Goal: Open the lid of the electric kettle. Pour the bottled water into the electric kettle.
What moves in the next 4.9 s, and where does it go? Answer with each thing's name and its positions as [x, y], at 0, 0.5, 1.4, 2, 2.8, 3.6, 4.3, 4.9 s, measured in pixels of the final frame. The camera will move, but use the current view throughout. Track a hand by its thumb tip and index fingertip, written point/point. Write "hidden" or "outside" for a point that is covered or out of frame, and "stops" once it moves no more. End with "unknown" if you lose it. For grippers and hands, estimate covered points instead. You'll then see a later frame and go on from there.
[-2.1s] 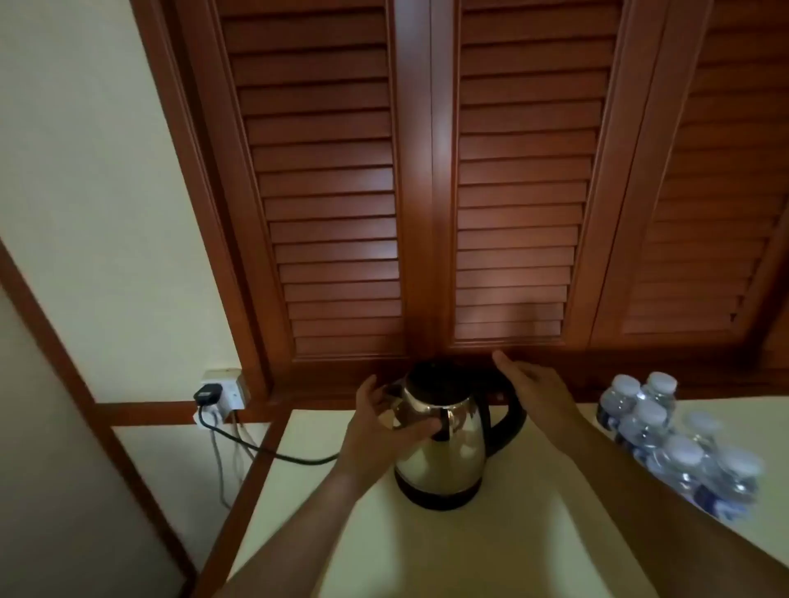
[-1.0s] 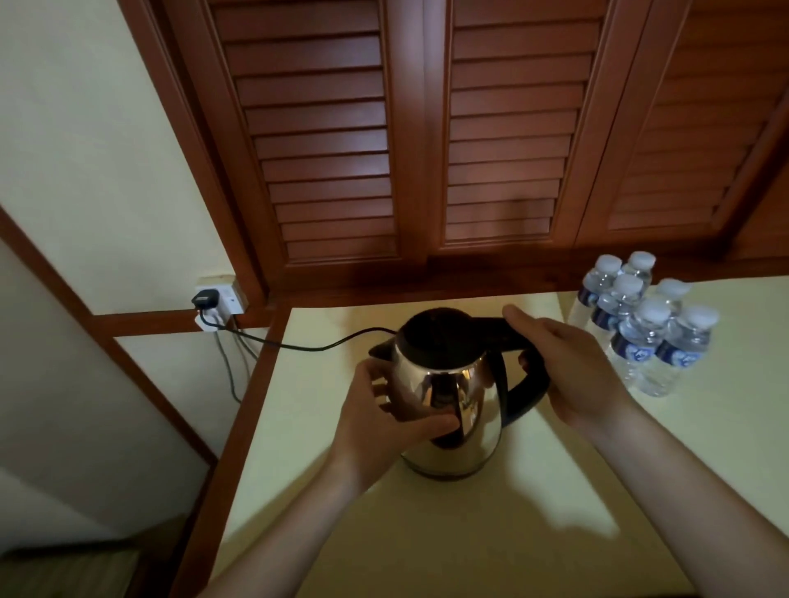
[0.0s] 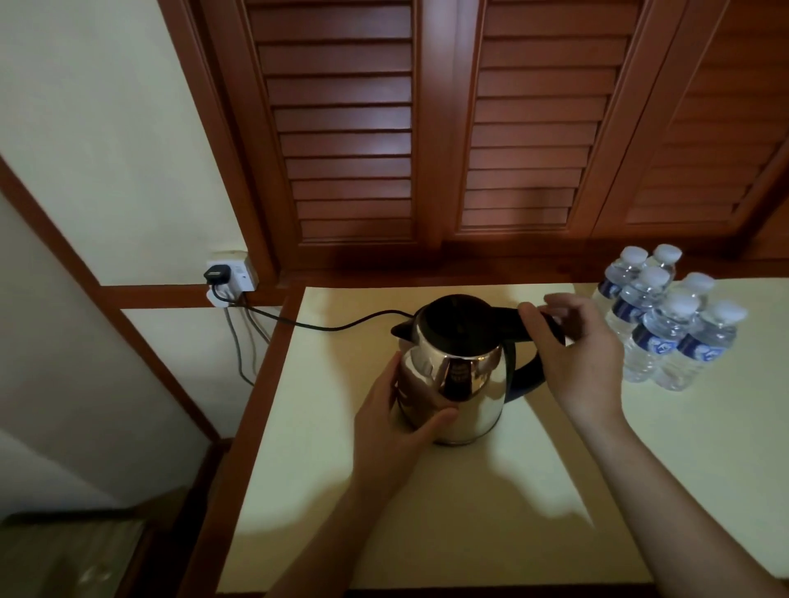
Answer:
small water bottle with blue label: [655, 339] [655, 339] [655, 339] [663, 347] [674, 358] [609, 443] [523, 432] [449, 432]
white bottle cap: [681, 303] [681, 303] [681, 303] [685, 313] [691, 327] [679, 404] [574, 387] [475, 388]
left hand: [455, 409]/[407, 348] [452, 411]/[402, 352] [448, 417]/[414, 355] [496, 454]/[472, 447] [664, 467]/[593, 414] [669, 471]/[623, 442] [577, 459]/[526, 421] [488, 473]/[452, 422]
right hand: [529, 307]/[542, 304] [451, 304]/[488, 310] [568, 289]/[540, 315] [676, 321]/[666, 324] [696, 342]/[690, 313] [679, 419]/[690, 407] [558, 401]/[607, 391] [446, 403]/[479, 384]

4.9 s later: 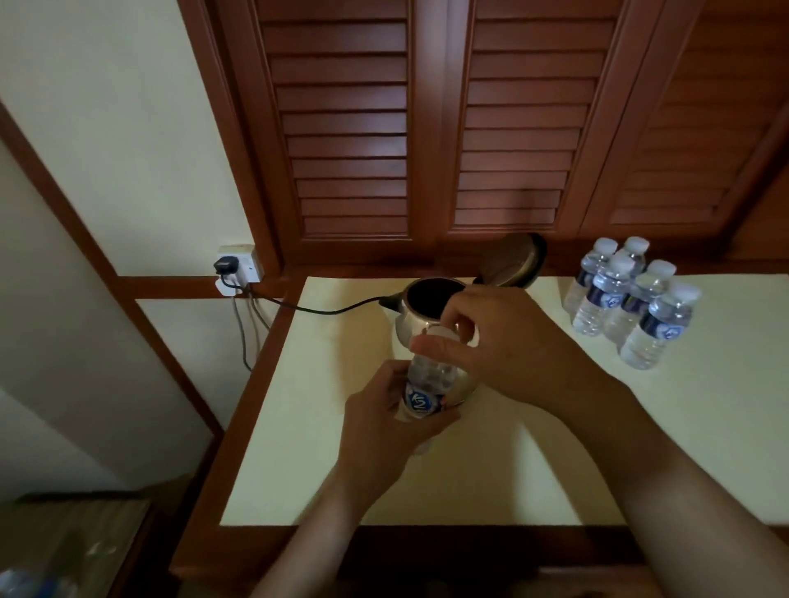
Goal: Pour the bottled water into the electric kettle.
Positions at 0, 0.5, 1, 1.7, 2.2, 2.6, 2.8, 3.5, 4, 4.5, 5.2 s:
small water bottle with blue label: [425, 386] [404, 395] [397, 376] [368, 277] [385, 275] [386, 275] [384, 276] [387, 281] [389, 279] [392, 272] [395, 262]
white bottle cap: [441, 335] [445, 352] [505, 420] [508, 421] hidden hidden hidden hidden hidden hidden hidden
left hand: [457, 418]/[428, 376] [435, 423]/[409, 386] [423, 397]/[395, 356] [388, 310]/[361, 259] [378, 305]/[376, 250] [373, 303]/[375, 248] [370, 302]/[375, 247] [370, 306]/[379, 252] [370, 303]/[383, 250] [368, 296]/[388, 244] [362, 272]/[393, 237]
right hand: [413, 339]/[448, 337] [446, 361]/[441, 339] [491, 434]/[497, 417] [499, 427]/[496, 407] [502, 423]/[498, 403] stops

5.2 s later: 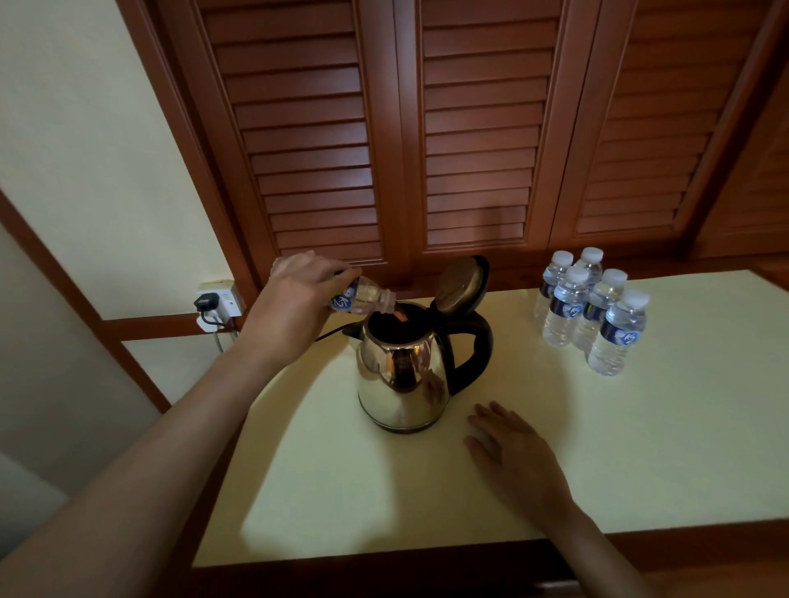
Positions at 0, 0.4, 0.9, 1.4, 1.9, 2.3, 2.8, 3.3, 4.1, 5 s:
small water bottle with blue label: [349, 293] [354, 281] [362, 273] [336, 323] [368, 426] [372, 426] [371, 430] [378, 439] [726, 376] [778, 311]
white bottle cap: hidden [488, 444] [483, 439] [478, 435] [472, 434] [389, 393] [360, 400] [364, 407] outside outside
left hand: [322, 304]/[348, 269] [319, 285]/[354, 256] [345, 271]/[374, 262] [358, 344]/[330, 302] [398, 452]/[368, 412] [402, 451]/[369, 408] [398, 450]/[368, 406] [408, 465]/[380, 422] [733, 416]/[690, 366] [741, 373]/[675, 341]
right hand: [472, 443]/[470, 417] [472, 441]/[469, 417] [472, 441]/[470, 419] [467, 442]/[471, 416] [465, 436]/[480, 430] [389, 402]/[388, 377] [375, 405]/[349, 392] [361, 418]/[374, 398] [748, 305]/[785, 320] [765, 329]/[775, 319]

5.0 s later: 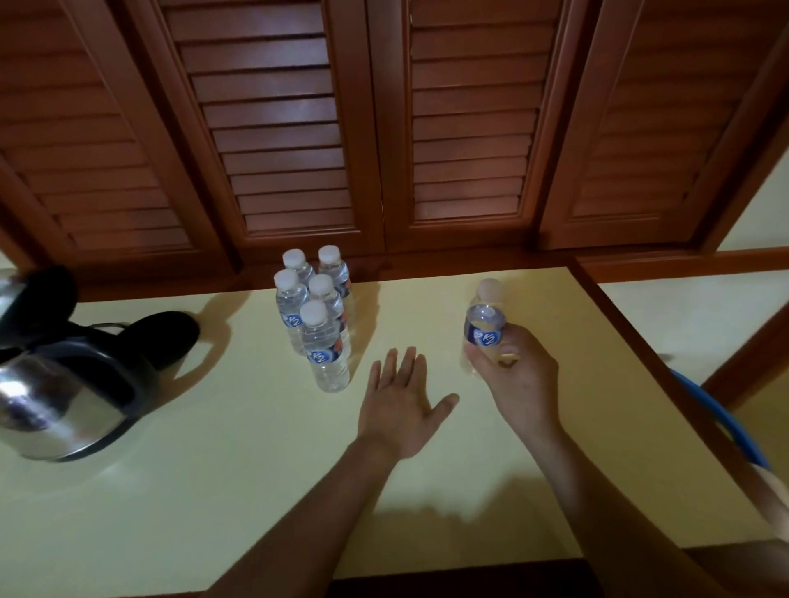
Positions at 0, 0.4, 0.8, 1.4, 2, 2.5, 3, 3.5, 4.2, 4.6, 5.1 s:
small water bottle with blue label: [485, 328] [470, 291] [458, 275] stops
small water bottle with blue label: [324, 350] [324, 350] [324, 350] [324, 350] [320, 352] [235, 407] [8, 484] outside outside outside outside
white bottle cap: [489, 291] [474, 257] [460, 242] stops
white bottle cap: [313, 312] [313, 312] [313, 312] [313, 312] [310, 318] [245, 361] outside outside outside [54, 501] [50, 500]
left hand: [454, 394]/[420, 353] [455, 390]/[419, 346] [455, 389]/[419, 345] [383, 390]/[357, 401] [354, 372]/[327, 365] [255, 425]/[243, 400] [60, 518]/[54, 471] outside outside outside outside
right hand: [471, 348]/[487, 336] [457, 308]/[473, 304] [444, 295]/[461, 291] [448, 355]/[468, 335] [356, 350]/[375, 319] [228, 366]/[275, 363] outside outside outside [74, 499]/[118, 478] [78, 499]/[109, 478]

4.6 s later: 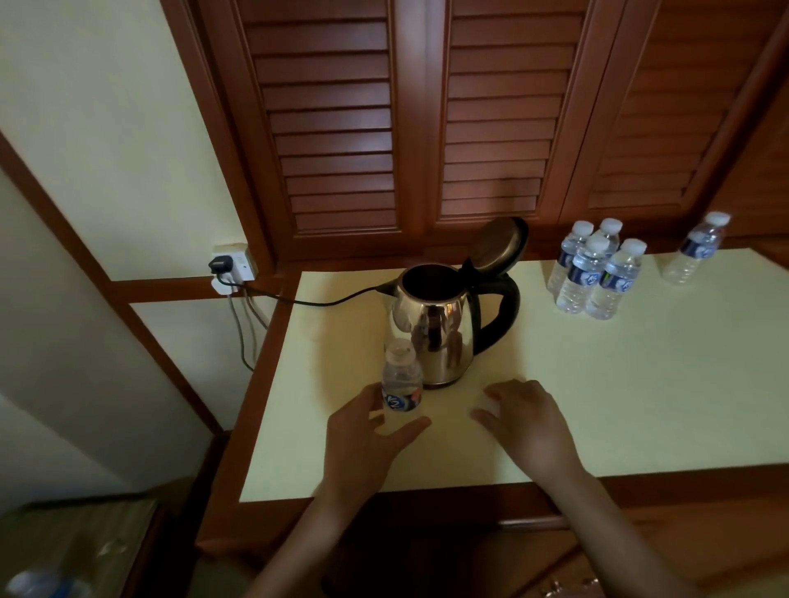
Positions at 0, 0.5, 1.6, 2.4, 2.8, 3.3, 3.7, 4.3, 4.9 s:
small water bottle with blue label: [401, 386] [370, 322] [370, 271] [371, 270] [370, 268] [369, 266] [373, 264] [388, 243] [406, 244]
left hand: [427, 420]/[401, 389] [386, 358]/[370, 330] [349, 298]/[346, 253] [344, 295]/[347, 250] [342, 286]/[346, 244] [337, 283]/[345, 238] [338, 283]/[347, 236] [353, 234]/[370, 215] [372, 232]/[409, 199]

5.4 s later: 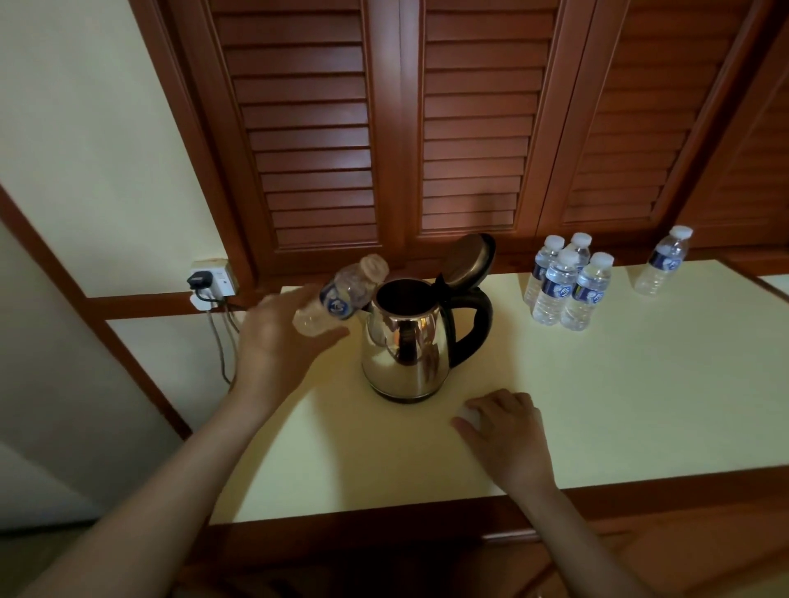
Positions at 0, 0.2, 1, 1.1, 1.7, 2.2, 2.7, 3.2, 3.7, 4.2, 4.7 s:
small water bottle with blue label: [339, 298] [319, 346] [343, 390] [343, 387] [345, 392] [351, 400] [476, 398] [676, 329] [687, 309] [652, 270] [645, 260]
white bottle cap: [470, 417] [470, 416] [446, 400] [413, 373] [345, 354] [411, 349] [493, 343] [682, 291] [689, 277] [657, 245] [651, 236]
left hand: [346, 331]/[323, 294] [347, 381]/[317, 354] [367, 420]/[339, 397] [367, 418]/[340, 395] [369, 421]/[350, 397] [375, 429]/[354, 402] [507, 441]/[468, 421] [707, 369]/[648, 345] [648, 370]/[585, 336] stops
right hand: [460, 419]/[471, 412] [461, 420]/[473, 411] [435, 406]/[447, 396] [405, 383]/[411, 363] [352, 364]/[322, 357] [319, 368]/[368, 361] [466, 342]/[478, 339] [674, 354]/[687, 331] [680, 330]/[695, 316] [650, 287]/[660, 287] [642, 279]/[658, 285]

